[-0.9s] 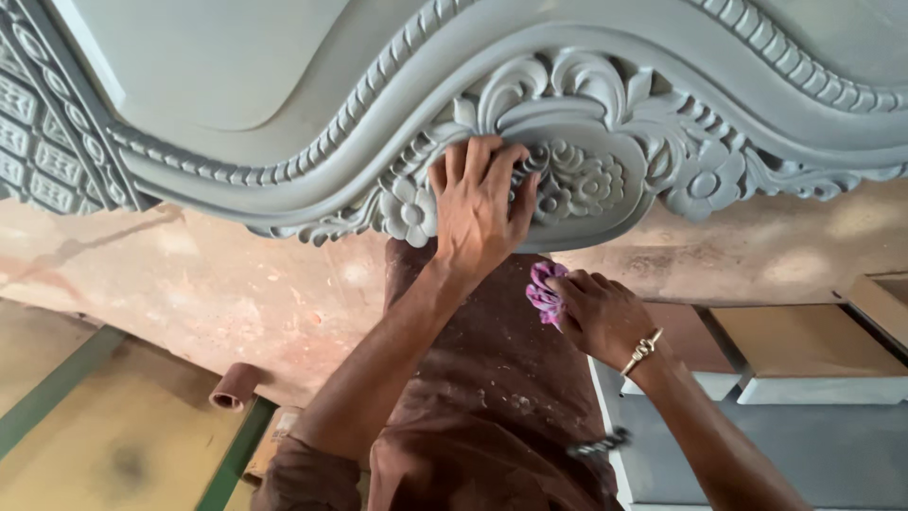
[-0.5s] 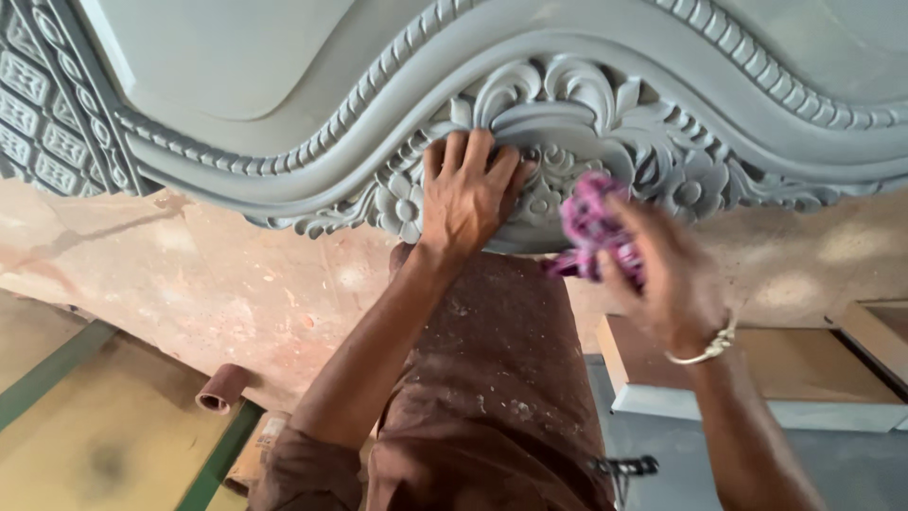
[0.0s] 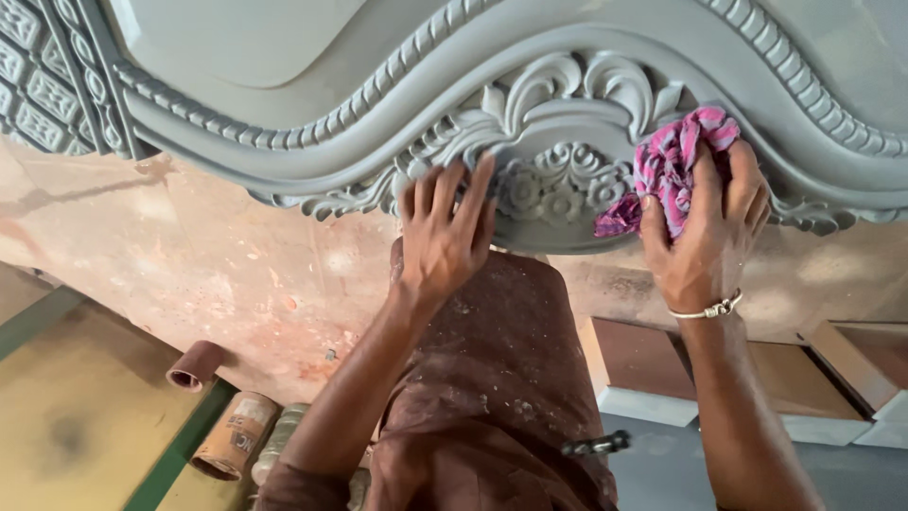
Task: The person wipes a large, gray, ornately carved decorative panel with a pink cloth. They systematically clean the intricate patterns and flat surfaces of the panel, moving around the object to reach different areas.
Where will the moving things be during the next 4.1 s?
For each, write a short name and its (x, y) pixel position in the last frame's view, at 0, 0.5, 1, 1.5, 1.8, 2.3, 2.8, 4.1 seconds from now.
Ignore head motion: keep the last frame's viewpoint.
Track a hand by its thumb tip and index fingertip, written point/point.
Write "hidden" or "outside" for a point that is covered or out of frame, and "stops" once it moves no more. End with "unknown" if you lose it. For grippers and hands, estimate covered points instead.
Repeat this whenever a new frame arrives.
pink patterned cloth: (675, 168) (675, 167) (669, 170) (779, 65) outside outside (881, 112) outside
open paint can: hidden hidden hidden outside outside outside (521, 122) (362, 274)
left hand: (487, 201)/(483, 159) (508, 139)/(505, 125) (522, 161)/(514, 150) (632, 90)/(627, 69) outside outside (472, 233)/(413, 144) (359, 301)/(351, 292)
right hand: (645, 205)/(697, 155) (647, 199)/(701, 151) (663, 199)/(705, 133) (779, 146)/(770, 95) outside outside (876, 168)/outside outside

